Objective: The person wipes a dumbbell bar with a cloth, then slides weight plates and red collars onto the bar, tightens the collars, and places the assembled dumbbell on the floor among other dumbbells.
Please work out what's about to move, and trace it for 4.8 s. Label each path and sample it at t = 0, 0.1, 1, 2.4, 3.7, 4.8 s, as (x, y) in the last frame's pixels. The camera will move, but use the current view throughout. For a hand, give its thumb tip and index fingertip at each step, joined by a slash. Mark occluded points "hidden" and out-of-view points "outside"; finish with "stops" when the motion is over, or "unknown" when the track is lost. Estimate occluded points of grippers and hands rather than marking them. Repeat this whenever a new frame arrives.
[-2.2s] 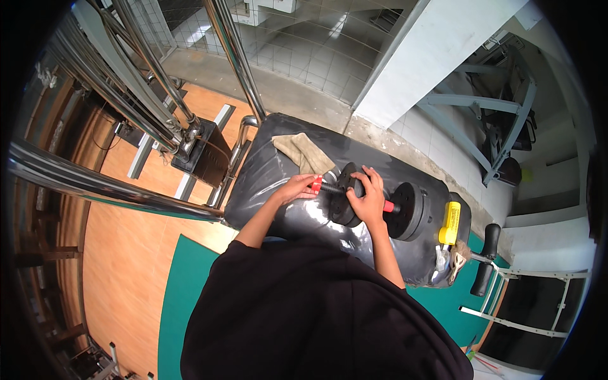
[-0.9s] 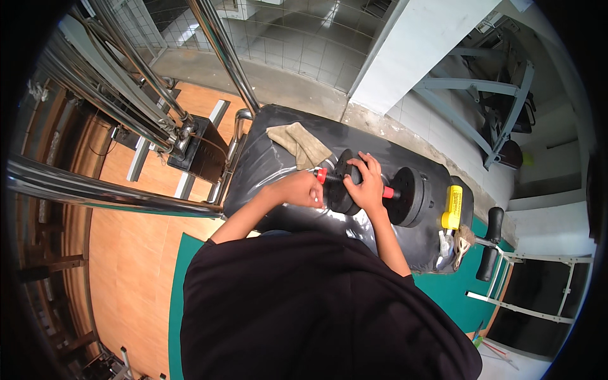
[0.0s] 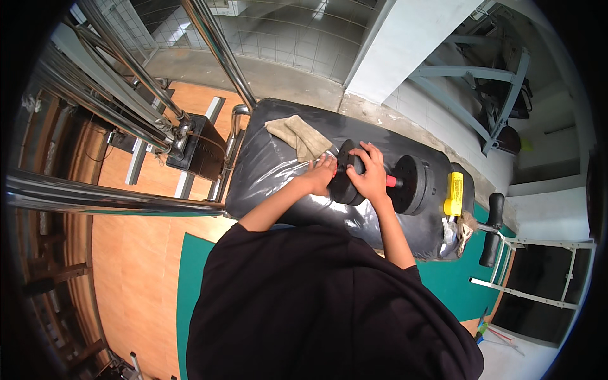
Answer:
left hand: (331, 170)/(339, 157) (327, 194)/(337, 187) (328, 169)/(332, 156) (337, 177)/(338, 174) (333, 179)/(336, 165) (335, 175)/(337, 169)

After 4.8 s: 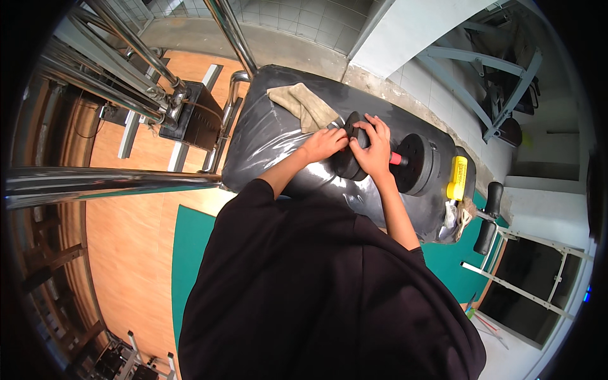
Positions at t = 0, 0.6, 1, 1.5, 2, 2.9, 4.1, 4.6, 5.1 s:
black dumbbell with red handle: (389, 158) (388, 161) (386, 170) (383, 175) (382, 176) (364, 171) (362, 308) (325, 310) (276, 296)
red screw collar: hidden (340, 148) (338, 157) (336, 163) (333, 163) hidden hidden hidden hidden
left hand: (339, 148)/(342, 142) (342, 150)/(338, 152) (338, 164)/(333, 162) (332, 174)/(331, 157) (325, 171)/(331, 156) (310, 161)/(307, 158) (385, 312)/(383, 312) (364, 300)/(367, 298) (288, 265)/(293, 259)
right hand: (354, 139)/(358, 125) (353, 150)/(356, 138) (347, 171)/(350, 158) (340, 180)/(343, 170) (337, 183)/(341, 173) (410, 188)/(410, 179) (341, 294)/(333, 292) (290, 312)/(283, 310) (249, 318)/(249, 319)

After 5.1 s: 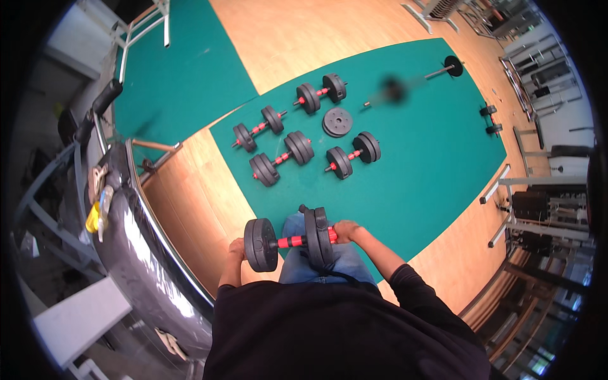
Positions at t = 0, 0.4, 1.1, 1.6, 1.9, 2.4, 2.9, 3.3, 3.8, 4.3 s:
black dumbbell with red handle: (290, 241) (324, 274) (315, 205) (310, 199) (310, 199) (310, 199) (310, 199) (310, 199) hidden hidden
left hand: (256, 256)/(252, 250) (293, 293)/(289, 292) (287, 219)/(286, 221) (292, 229)/(283, 221) (295, 218)/(287, 209) (350, 245)/(334, 192) unknown
right hand: (335, 243)/(340, 236) (362, 266)/(361, 259) (339, 191)/(340, 187) (326, 218)/(338, 223) (323, 234)/(323, 248) (390, 178)/(394, 175) (446, 222)/(446, 218) (450, 220)/(447, 222) (458, 253)/(454, 256) (505, 175)/(503, 176)

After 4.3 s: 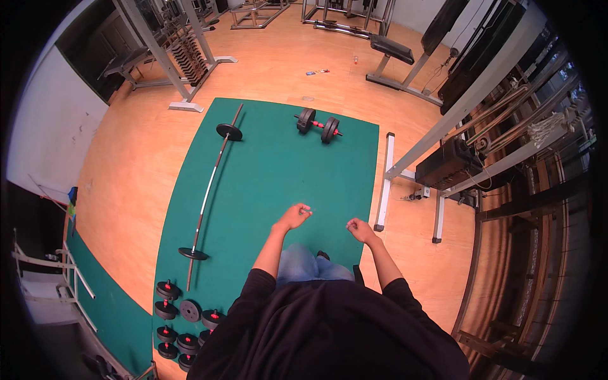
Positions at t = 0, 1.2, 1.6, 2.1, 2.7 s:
black dumbbell with red handle: (317, 124) (317, 124) (317, 124) (319, 137) (308, 98)
left hand: (309, 215)/(305, 211) (298, 120)/(296, 121) (290, 130)/(290, 129) (296, 133)/(295, 134) (279, 112)/(275, 112)
right hand: (348, 229)/(350, 226) (345, 145)/(348, 147) (344, 140)/(345, 139) (339, 152)/(341, 153) (336, 100)/(335, 102)

